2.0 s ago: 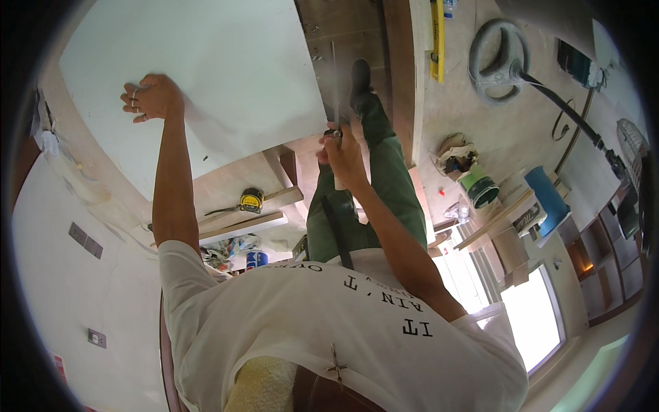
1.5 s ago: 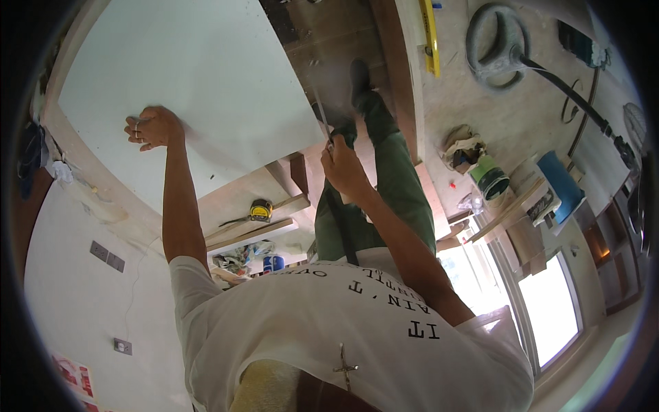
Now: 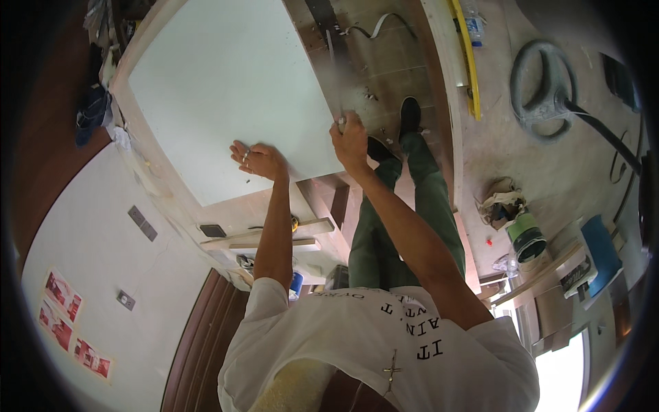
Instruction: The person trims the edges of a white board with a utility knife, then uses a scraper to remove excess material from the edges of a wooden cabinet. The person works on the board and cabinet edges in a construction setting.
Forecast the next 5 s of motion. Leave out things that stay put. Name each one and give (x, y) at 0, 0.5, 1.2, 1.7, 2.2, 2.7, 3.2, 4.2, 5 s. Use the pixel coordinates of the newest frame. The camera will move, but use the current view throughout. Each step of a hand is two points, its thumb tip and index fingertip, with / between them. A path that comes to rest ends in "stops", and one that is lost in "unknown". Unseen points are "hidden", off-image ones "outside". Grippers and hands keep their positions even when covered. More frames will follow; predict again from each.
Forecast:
long metal file with wooden handle: (337, 84) (353, 119) (380, 118) (362, 101) (352, 134) (266, 192) (274, 192) (480, 249) (557, 224)
left hand: (252, 147)/(236, 143) (256, 146)/(240, 143) (264, 141)/(244, 139) (268, 148)/(249, 140) (305, 188)/(296, 182) (349, 210)/(349, 200) (332, 210)/(337, 202) (396, 188)/(393, 172) (491, 178)/(475, 164)
right hand: (334, 124)/(340, 115) (351, 152)/(358, 152) (372, 139)/(379, 137) (360, 130)/(371, 117) (355, 164)/(361, 152) (295, 189)/(285, 184) (303, 188)/(300, 177) (466, 263)/(468, 261) (541, 248)/(536, 239)

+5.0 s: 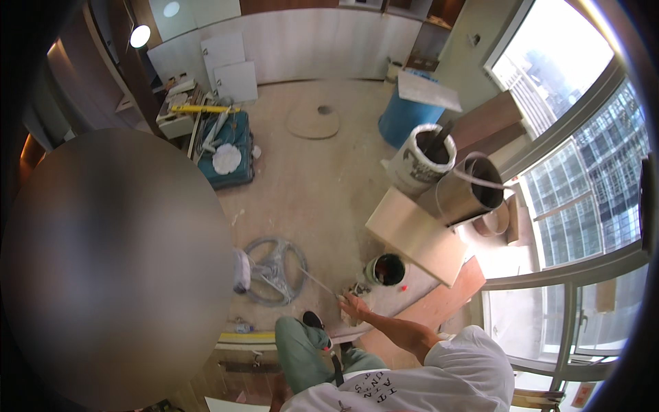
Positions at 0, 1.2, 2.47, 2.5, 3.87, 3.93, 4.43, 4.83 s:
long metal file with wooden handle: (324, 287) (400, 66) outside outside outside stops
left hand: (290, 357)/(291, 357) (273, 138)/(272, 146) outside outside outside stops
right hand: (339, 304)/(344, 296) (395, 80)/(398, 82) outside stops

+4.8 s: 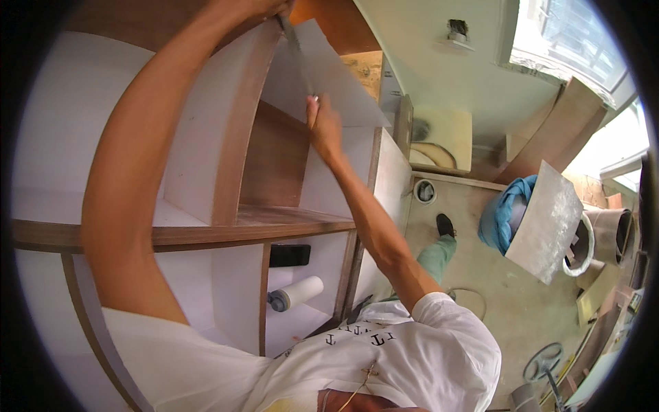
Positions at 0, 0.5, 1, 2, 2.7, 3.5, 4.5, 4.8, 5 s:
long metal file with wooden handle: (300, 62) (305, 78) (311, 62) (318, 81) (325, 81) (331, 93) (342, 89) (344, 94) (340, 97)
left hand: (274, 10)/(277, 10) (284, 21)/(281, 17) (291, 13)/(286, 13) (303, 27)/(302, 27) (310, 34)/(310, 35) (327, 39)/(324, 39) (339, 45)/(335, 45) (343, 47)/(338, 48) (342, 52)/(336, 52)
right hand: (308, 98)/(317, 104) (311, 106)/(318, 114) (317, 104)/(324, 110) (323, 111)/(327, 119) (328, 113)/(332, 120) (335, 120)/(340, 126) (342, 121)/(346, 125) (345, 122)/(349, 128) (342, 126)/(346, 132)

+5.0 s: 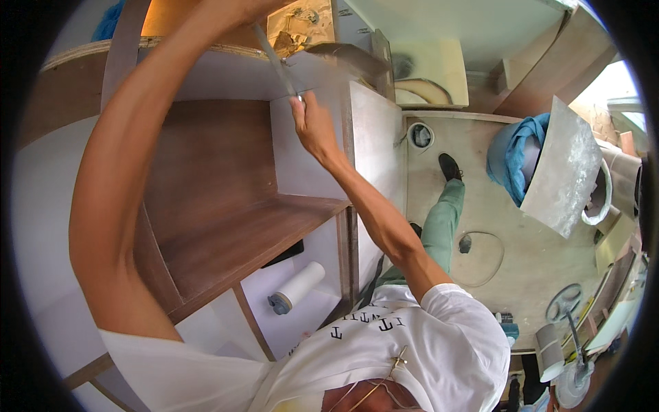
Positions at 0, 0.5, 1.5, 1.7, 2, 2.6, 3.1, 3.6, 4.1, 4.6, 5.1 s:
long metal file with wooden handle: (278, 65) (258, 64) (294, 75) (290, 52) (288, 72) (296, 67) (307, 51) (308, 81) (315, 83) (317, 76) (310, 63)
left hand: (261, 9)/(255, 11) (238, 6)/(238, 6) (264, 20)/(261, 20) (259, 8)/(260, 7) (252, 22)/(255, 20) (266, 18)/(265, 15) (269, 10)/(271, 3) (273, 38)/(276, 34) (279, 38)/(277, 37) (279, 36)/(281, 33) (277, 29)/(276, 26)
right hand: (293, 98)/(302, 102) (276, 104)/(287, 109) (307, 101)/(316, 103) (306, 84)/(313, 86) (304, 104)/(311, 106) (312, 94)/(319, 96) (318, 81)/(320, 91) (324, 118)/(330, 122) (333, 119)/(338, 119) (338, 111)/(340, 99) (333, 98)/(338, 92)

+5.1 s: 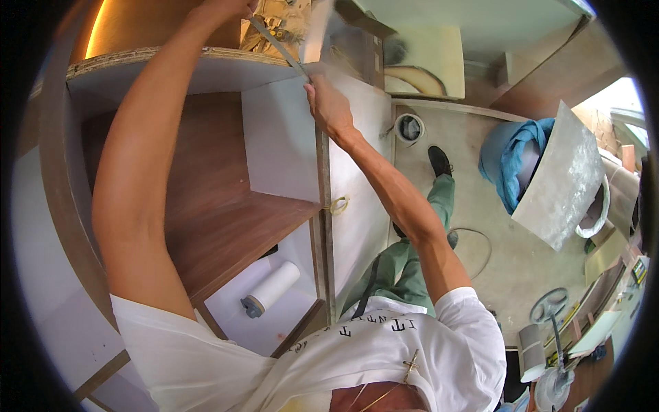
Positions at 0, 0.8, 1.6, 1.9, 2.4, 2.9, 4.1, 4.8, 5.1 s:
long metal file with wooden handle: (282, 49) (283, 47) (290, 59) (294, 48) (296, 62) (297, 48) (318, 56) (310, 57) (308, 56)
left hand: (246, 12)/(246, 9) outside (274, 5)/(278, 3) (277, 8)/(277, 5) (283, 12)/(283, 11) outside (327, 111)/(315, 109) (324, 95)/(309, 97) (318, 88)/(304, 90)
right hand: (308, 89)/(314, 82) (287, 101)/(294, 100) (290, 101)/(298, 101) (294, 95)/(301, 93) (297, 102)/(304, 101) (297, 90)/(302, 92) (319, 7)/(328, 17) (287, 3)/(297, 14) outside/(295, 9)

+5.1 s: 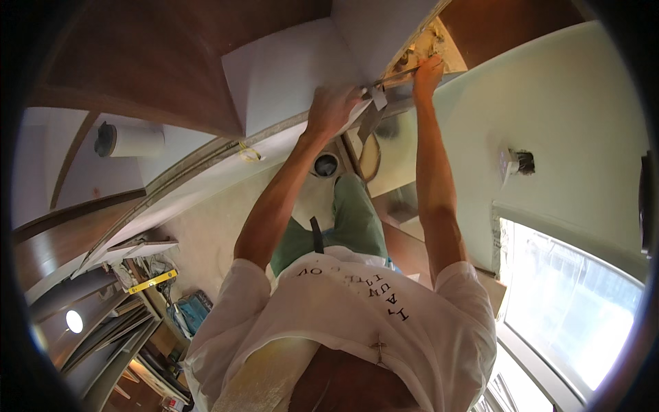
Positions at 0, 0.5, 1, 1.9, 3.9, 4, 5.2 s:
long metal file with wooden handle: (383, 80) (390, 80) (390, 82) (389, 80) (383, 87) (383, 86) (372, 92)
grey-brown laminate offcut: (374, 106) (374, 106) (374, 106) (402, 103) hidden hidden hidden
left hand: (358, 99)/(352, 87) (362, 102)/(357, 88) (356, 104)/(349, 90) (355, 96)/(353, 82) (352, 106)/(349, 95) (352, 107)/(349, 96) (338, 111)/(332, 98)
right hand: (436, 55)/(426, 61) (441, 54)/(429, 60) (442, 70)/(426, 68) (401, 104)/(398, 99) (430, 61)/(422, 68) (429, 60)/(423, 67) (415, 58)/(415, 67)

